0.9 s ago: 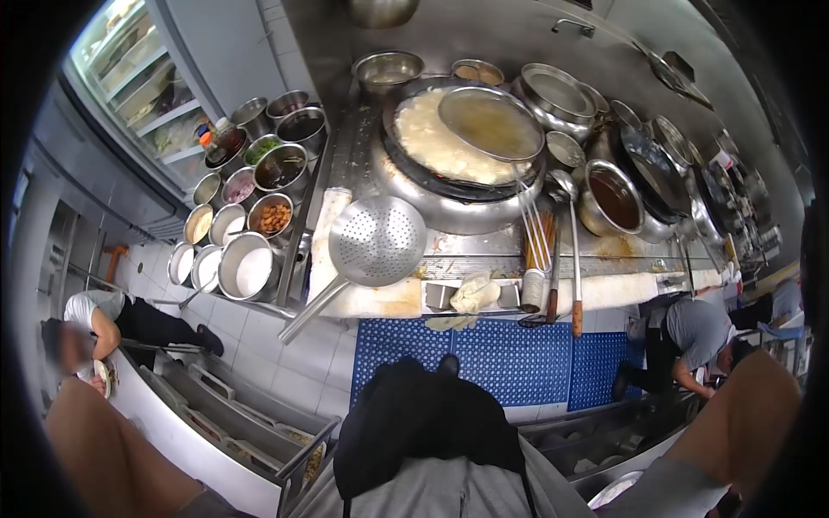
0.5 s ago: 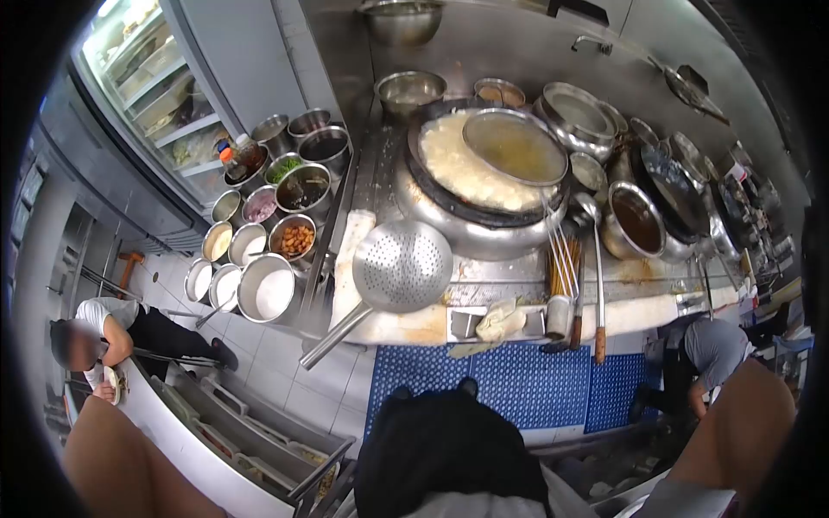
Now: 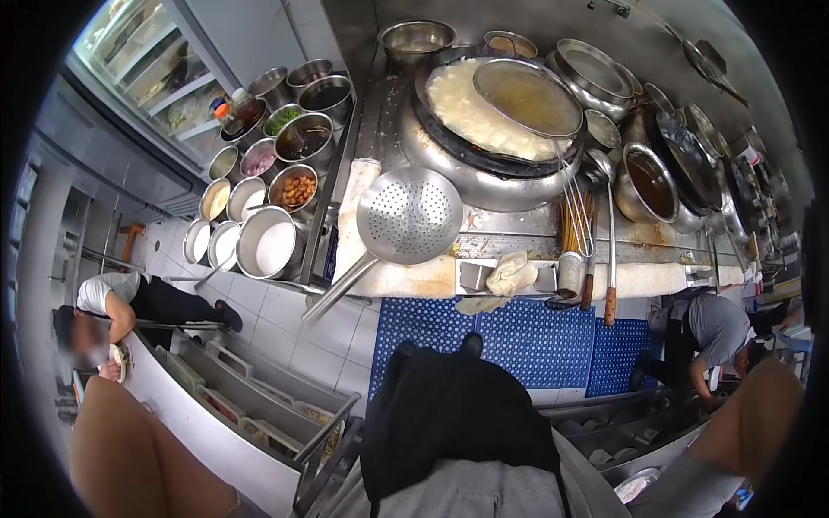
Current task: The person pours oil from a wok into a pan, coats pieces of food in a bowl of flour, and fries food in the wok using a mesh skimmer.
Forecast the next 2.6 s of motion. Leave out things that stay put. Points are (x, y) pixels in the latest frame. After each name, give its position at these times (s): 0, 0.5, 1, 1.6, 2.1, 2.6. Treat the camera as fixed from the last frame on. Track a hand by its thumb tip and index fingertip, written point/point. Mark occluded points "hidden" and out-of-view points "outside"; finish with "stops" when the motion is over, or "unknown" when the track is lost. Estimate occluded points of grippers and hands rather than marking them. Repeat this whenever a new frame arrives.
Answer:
round wire mesh skimmer: (527, 98) (527, 98) (527, 98) (527, 87) (564, 45) (592, 82)
perforated steel strainer ladle: (409, 216) (409, 216) (409, 216) (409, 216) (408, 214) (428, 40)
right hand: (488, 210)/(488, 204) (570, 217)/(566, 197) (670, 219)/(669, 189) (567, 194)/(562, 173) (624, 196)/(621, 172) (624, 201)/(624, 171)

